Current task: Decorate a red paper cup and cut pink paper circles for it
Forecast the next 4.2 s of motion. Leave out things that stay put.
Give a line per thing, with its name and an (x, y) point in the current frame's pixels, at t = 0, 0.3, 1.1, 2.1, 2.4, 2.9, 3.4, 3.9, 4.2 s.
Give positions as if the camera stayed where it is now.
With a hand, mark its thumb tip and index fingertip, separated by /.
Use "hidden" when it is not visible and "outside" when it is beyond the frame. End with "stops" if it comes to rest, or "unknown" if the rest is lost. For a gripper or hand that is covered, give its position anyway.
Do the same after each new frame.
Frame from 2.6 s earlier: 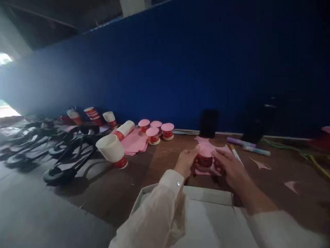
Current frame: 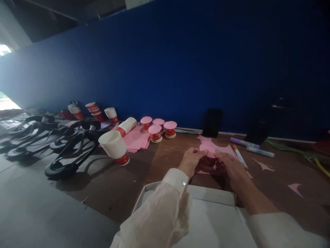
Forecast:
left hand: (211, 149)/(201, 153) (210, 149)/(202, 152) (209, 150)/(200, 150) (207, 152)/(208, 143) (207, 153)/(208, 144) (206, 153)/(206, 143) (208, 153)/(207, 143) (202, 151)/(200, 136) (207, 155)/(206, 139)
right hand: (213, 149)/(219, 157) (210, 151)/(218, 158) (209, 153)/(216, 153) (213, 151)/(208, 143) (212, 151)/(208, 144) (213, 151)/(208, 143) (212, 151)/(209, 143) (218, 153)/(224, 139) (209, 155)/(215, 142)

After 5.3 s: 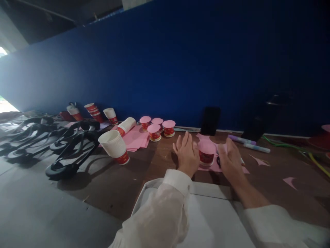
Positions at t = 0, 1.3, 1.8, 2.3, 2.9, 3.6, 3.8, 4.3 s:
left hand: (194, 143)/(191, 133) (214, 163)/(195, 141) (211, 163)/(198, 151) (211, 160)/(199, 150) (214, 167)/(203, 151) (207, 156)/(207, 142) (208, 155)/(207, 142) (208, 154)/(207, 143)

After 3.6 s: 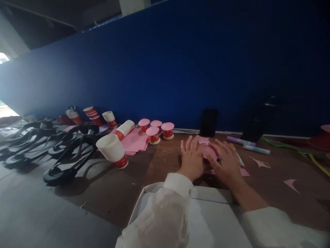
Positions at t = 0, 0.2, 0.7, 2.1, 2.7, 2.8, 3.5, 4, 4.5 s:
left hand: (206, 159)/(206, 144) (207, 158)/(206, 145) (207, 157)/(206, 145) (208, 161)/(203, 142) (210, 163)/(202, 140) (211, 164)/(202, 140) (208, 165)/(204, 142) (208, 164)/(203, 143) (211, 166)/(191, 143)
right hand: (206, 152)/(208, 144) (205, 152)/(207, 145) (205, 152)/(208, 145) (216, 148)/(214, 140) (219, 149)/(220, 139) (217, 149)/(221, 139) (215, 151)/(220, 140) (208, 152)/(217, 139) (224, 147)/(228, 140)

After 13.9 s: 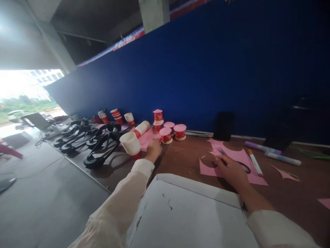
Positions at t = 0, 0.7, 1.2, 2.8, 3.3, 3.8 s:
red paper cup with white base: hidden hidden hidden (220, 143) (225, 149) (211, 146)
left hand: (157, 144)/(160, 139) (126, 140)/(127, 145) (124, 141)/(125, 143) (217, 152)/(213, 152) (219, 156)/(222, 156) (209, 156)/(208, 155)
right hand: (216, 158)/(213, 159) (217, 159)/(214, 158) (216, 159)/(214, 158) (226, 154)/(227, 149) (224, 155)/(224, 151) (256, 164)/(259, 162)

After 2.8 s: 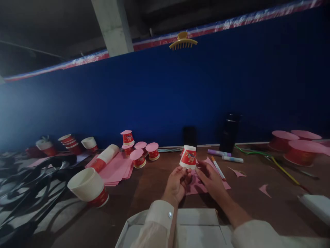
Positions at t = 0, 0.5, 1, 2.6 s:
red paper cup with white base: (189, 158) (193, 162) (183, 162) (188, 170)
white pen with orange cap: (218, 167) (218, 167) (216, 164) (209, 156)
left hand: (188, 167)/(184, 168) (190, 171)/(192, 170) (183, 172)/(181, 172) (181, 167)/(178, 162)
right hand: (195, 168)/(196, 161) (193, 170)/(194, 164) (219, 169)/(220, 166) (210, 164)/(209, 157)

